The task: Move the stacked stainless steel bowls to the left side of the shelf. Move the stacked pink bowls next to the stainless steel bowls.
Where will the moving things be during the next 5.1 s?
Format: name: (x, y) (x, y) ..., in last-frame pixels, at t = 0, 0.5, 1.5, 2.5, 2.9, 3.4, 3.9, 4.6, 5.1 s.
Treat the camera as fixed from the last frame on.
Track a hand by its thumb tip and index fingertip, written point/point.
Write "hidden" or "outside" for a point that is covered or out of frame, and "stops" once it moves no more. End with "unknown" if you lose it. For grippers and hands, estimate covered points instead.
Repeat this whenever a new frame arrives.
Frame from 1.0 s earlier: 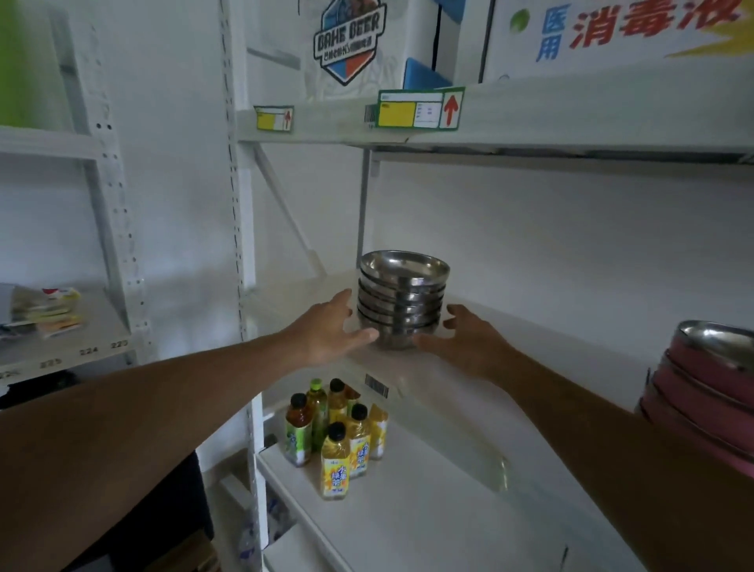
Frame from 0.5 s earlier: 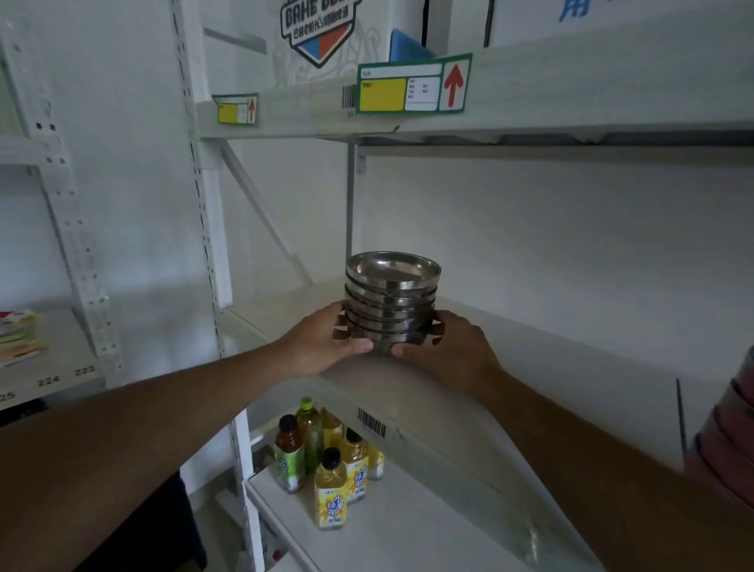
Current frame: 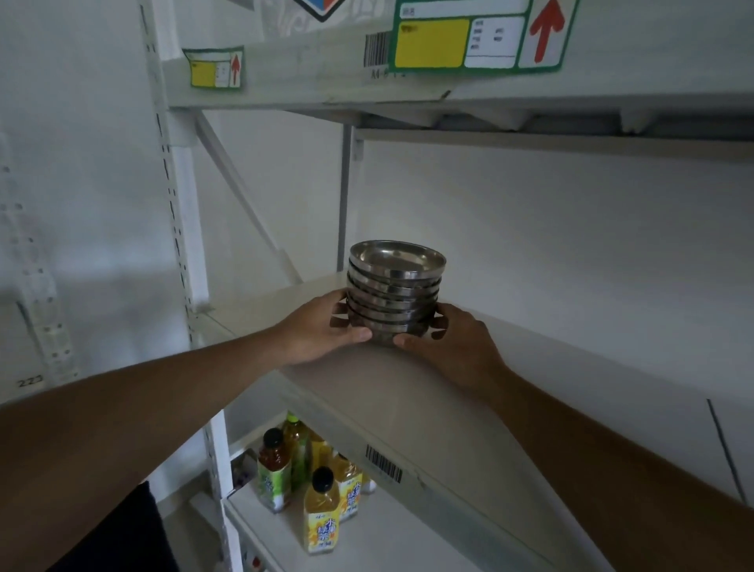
stack of stainless steel bowls: (395, 291) (390, 278) (381, 260) stops
stack of pink bowls: outside outside outside outside outside outside (750, 445) (475, 343) (472, 330)
left hand: (370, 334)/(368, 303) (347, 321)/(364, 296) (357, 302)/(341, 280) outside/(633, 534) outside outside outside/(726, 488) (455, 442)/(438, 367) (439, 399)/(428, 338)
right hand: (396, 334)/(422, 301) (390, 307)/(408, 297) (406, 321)/(426, 295) outside outside outside outside (508, 473)/(505, 384) (487, 414)/(495, 363)

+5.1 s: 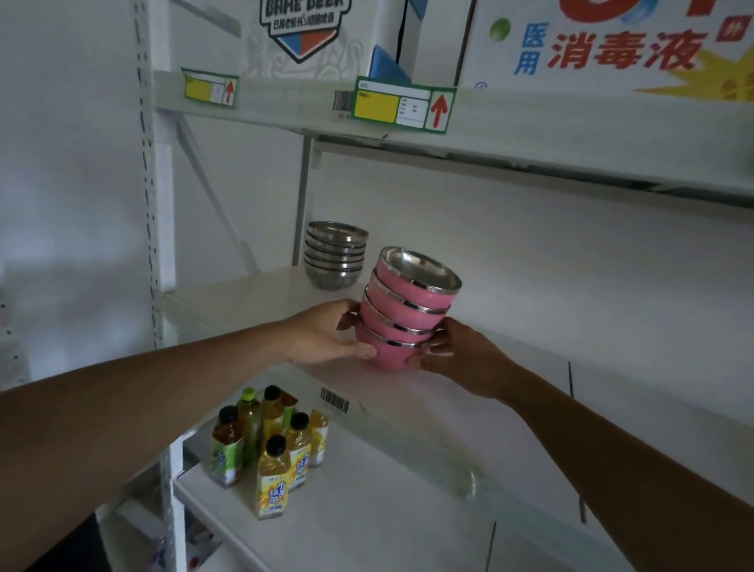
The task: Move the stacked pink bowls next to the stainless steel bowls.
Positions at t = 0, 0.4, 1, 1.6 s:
stack of pink bowls: (405, 308) (410, 312) (416, 286) (421, 274)
left hand: (378, 351)/(371, 312) (380, 351)/(383, 326) (379, 327)/(390, 320) (391, 313)/(394, 308)
right hand: (412, 364)/(420, 330) (425, 350)/(432, 327) (426, 306)/(423, 321) (430, 292)/(432, 299)

